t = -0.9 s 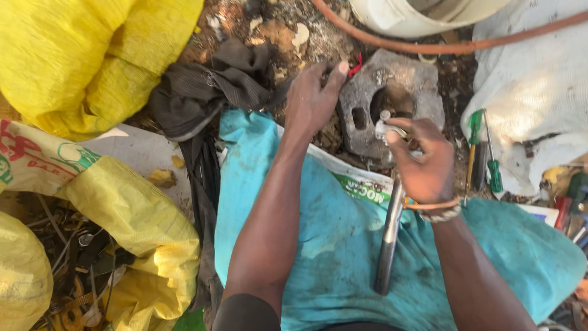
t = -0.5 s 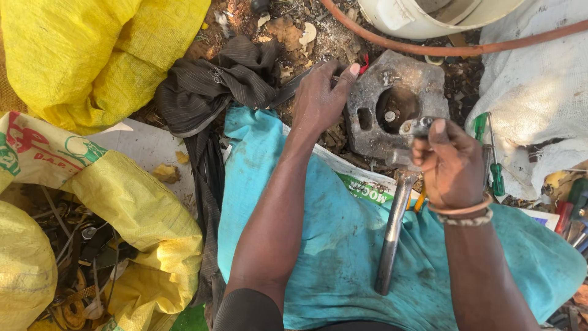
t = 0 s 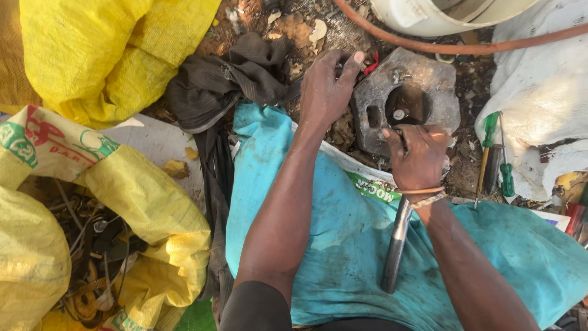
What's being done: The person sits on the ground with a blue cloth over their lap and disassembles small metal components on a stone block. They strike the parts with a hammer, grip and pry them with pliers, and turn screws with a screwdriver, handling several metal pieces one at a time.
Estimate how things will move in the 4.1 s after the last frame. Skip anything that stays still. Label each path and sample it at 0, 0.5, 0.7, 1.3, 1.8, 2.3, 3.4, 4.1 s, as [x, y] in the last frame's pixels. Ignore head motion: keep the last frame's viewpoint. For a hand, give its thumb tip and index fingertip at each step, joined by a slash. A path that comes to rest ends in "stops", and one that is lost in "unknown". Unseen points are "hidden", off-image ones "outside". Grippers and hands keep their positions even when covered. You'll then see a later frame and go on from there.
small silver metal part with hole: [401, 137] [433, 133] [444, 157] [439, 183] [429, 166] [421, 199] outside hidden
left hand: [357, 57]/[348, 61] [367, 96]/[358, 85] [361, 110]/[355, 89] [375, 128]/[366, 116] outside [89, 253]/outside [165, 239]/[135, 232] [126, 42]/[121, 34]
right hand: [409, 129]/[415, 126] [446, 134]/[437, 135] [463, 154]/[439, 148] [453, 182]/[434, 176] [448, 167]/[430, 162] [448, 197]/[421, 184] [416, 4]/outside [252, 126]/[255, 91]

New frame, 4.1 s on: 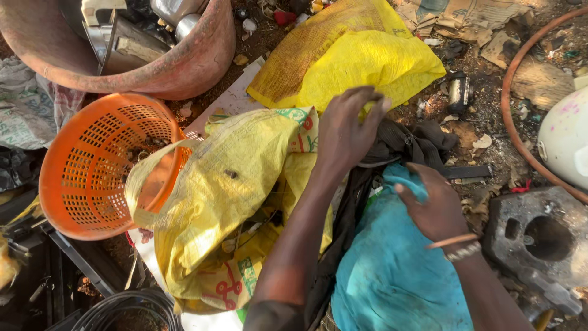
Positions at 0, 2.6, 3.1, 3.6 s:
left hand: [386, 101]/[377, 94] [492, 299]/[492, 280] [505, 289]/[505, 269] [500, 210]/[515, 191]

